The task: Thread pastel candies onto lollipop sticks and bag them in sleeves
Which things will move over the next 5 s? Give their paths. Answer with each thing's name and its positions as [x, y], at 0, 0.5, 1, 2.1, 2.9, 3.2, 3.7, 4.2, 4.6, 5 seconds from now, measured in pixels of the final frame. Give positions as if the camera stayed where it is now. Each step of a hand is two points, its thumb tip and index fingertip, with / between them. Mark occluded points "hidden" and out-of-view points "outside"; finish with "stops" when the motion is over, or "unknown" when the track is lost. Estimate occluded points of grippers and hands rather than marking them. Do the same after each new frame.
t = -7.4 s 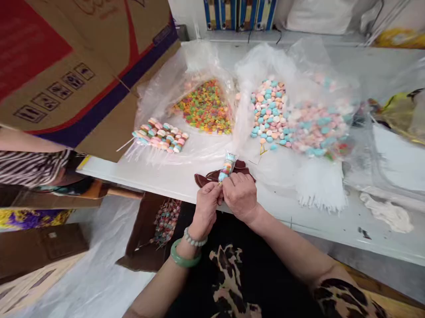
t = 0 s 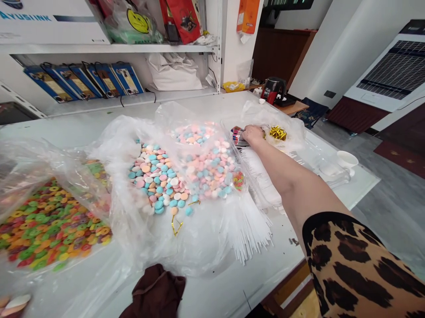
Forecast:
stack of printed clear sleeves: [239, 136] [240, 136] [237, 105] outside outside outside [197, 242] [201, 238] [206, 236] [203, 235]
dark brown cloth: [156, 294] [156, 294] [156, 294] [156, 294] [156, 294] [154, 286] [129, 317] outside outside outside
right hand: [244, 133]/[247, 132] [247, 133]/[246, 131] [237, 115]/[232, 114] outside outside outside/[181, 315] [196, 226]/[197, 230] [205, 229]/[208, 216] [215, 224]/[214, 213] [179, 276]/[181, 256]

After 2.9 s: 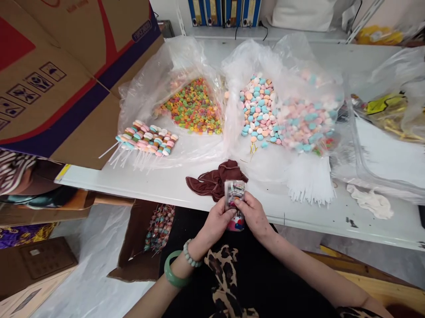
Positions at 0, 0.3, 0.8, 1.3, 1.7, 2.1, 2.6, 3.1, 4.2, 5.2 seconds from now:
stack of printed clear sleeves: [234, 203] [250, 191] [268, 165] stops
single printed clear sleeve: hidden hidden hidden hidden hidden [262, 176] [204, 185] [183, 191] [160, 182] [148, 179]
dark brown cloth: [216, 181] [218, 177] [202, 181] [202, 180] [200, 180] [197, 181] [197, 181] [201, 177] [203, 182] [203, 182]
left hand: [238, 209]/[239, 203] [229, 191]/[230, 178] [203, 175]/[198, 183] [202, 180]/[199, 171] [218, 187]/[219, 179] [245, 184]/[246, 181] [199, 181]/[201, 180] [184, 186]/[187, 186] [161, 180]/[166, 182] [148, 178]/[158, 179]
right hand: [236, 199]/[235, 201] [250, 183]/[252, 187] [270, 155]/[269, 158] [276, 162]/[280, 156] [284, 164]/[284, 157] [268, 164]/[267, 158] [214, 178]/[212, 173] [211, 177]/[213, 181] [172, 183]/[178, 187] [154, 178]/[158, 183]

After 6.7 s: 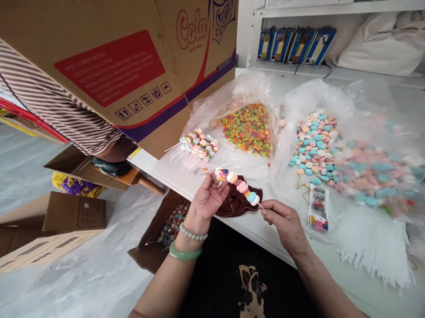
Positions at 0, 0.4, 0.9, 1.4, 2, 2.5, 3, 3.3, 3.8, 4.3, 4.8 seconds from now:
single printed clear sleeve: [214, 173] [212, 169] [210, 174] [214, 181] [218, 182] [216, 184] [222, 186] [231, 190] [220, 185] [213, 181] [208, 184]
pastel candy skewer: [243, 188] [248, 192] [247, 193] [247, 191] [240, 210] [229, 194] [228, 197] [245, 179] [272, 176] [242, 195] [241, 200]
left hand: [209, 175]/[213, 177] [215, 173]/[218, 174] [216, 177]/[216, 179] [215, 181]/[215, 183] [216, 181]/[217, 184] [225, 184]/[221, 187] [230, 188]/[223, 194] [241, 194]/[241, 194] [220, 183]/[219, 186] [212, 183]/[215, 182] [211, 181]/[210, 186]
right hand: [262, 210]/[258, 211] [272, 215]/[266, 215] [273, 212]/[268, 215] [265, 213]/[263, 213] [263, 218]/[261, 219] [252, 211]/[250, 214] [250, 215]/[249, 218] [253, 204]/[253, 205] [289, 199]/[289, 200] [262, 214]/[257, 216] [265, 215]/[261, 218]

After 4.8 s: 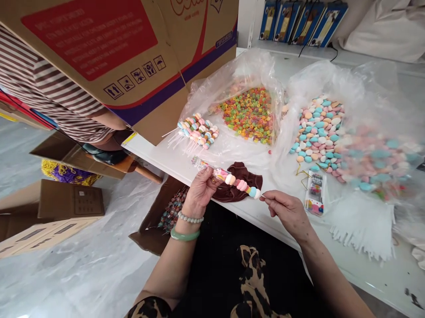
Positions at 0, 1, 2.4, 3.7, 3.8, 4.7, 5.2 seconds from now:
single printed clear sleeve: [209, 169] [207, 171] [224, 168] [224, 171] [225, 170] [232, 177] [230, 179]
pastel candy skewer: [242, 185] [241, 181] [234, 182] [238, 186] stops
left hand: [212, 166]/[211, 171] [215, 170]/[214, 172] [231, 178]/[233, 178] [225, 167]/[228, 164] [228, 169]/[231, 165] [240, 180]/[243, 180] [237, 177]/[238, 174]
right hand: [266, 199]/[262, 202] [258, 201]/[257, 203] [249, 201]/[249, 202] [256, 207]/[254, 206] [256, 207]/[254, 205] [255, 201]/[250, 204] [250, 202]/[249, 207]

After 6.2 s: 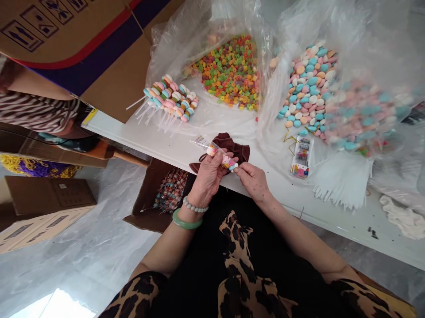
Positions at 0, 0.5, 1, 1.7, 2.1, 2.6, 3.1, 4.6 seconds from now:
pastel candy skewer: [224, 159] [220, 156] [218, 157] [221, 159] [221, 157] [220, 153] [209, 148] [210, 149]
left hand: [222, 149]/[225, 150] [222, 152]/[222, 148] [212, 148]/[217, 148] [218, 149]/[223, 150] [220, 151]/[227, 152] [225, 154]/[232, 156] [220, 152]/[228, 154] [225, 153]/[230, 156]
right hand: [235, 168]/[239, 177] [237, 164]/[232, 162] [236, 172]/[232, 172] [234, 173]/[236, 174] [234, 170]/[236, 173] [227, 165]/[233, 177] [228, 166]/[230, 173] [231, 169]/[232, 164]

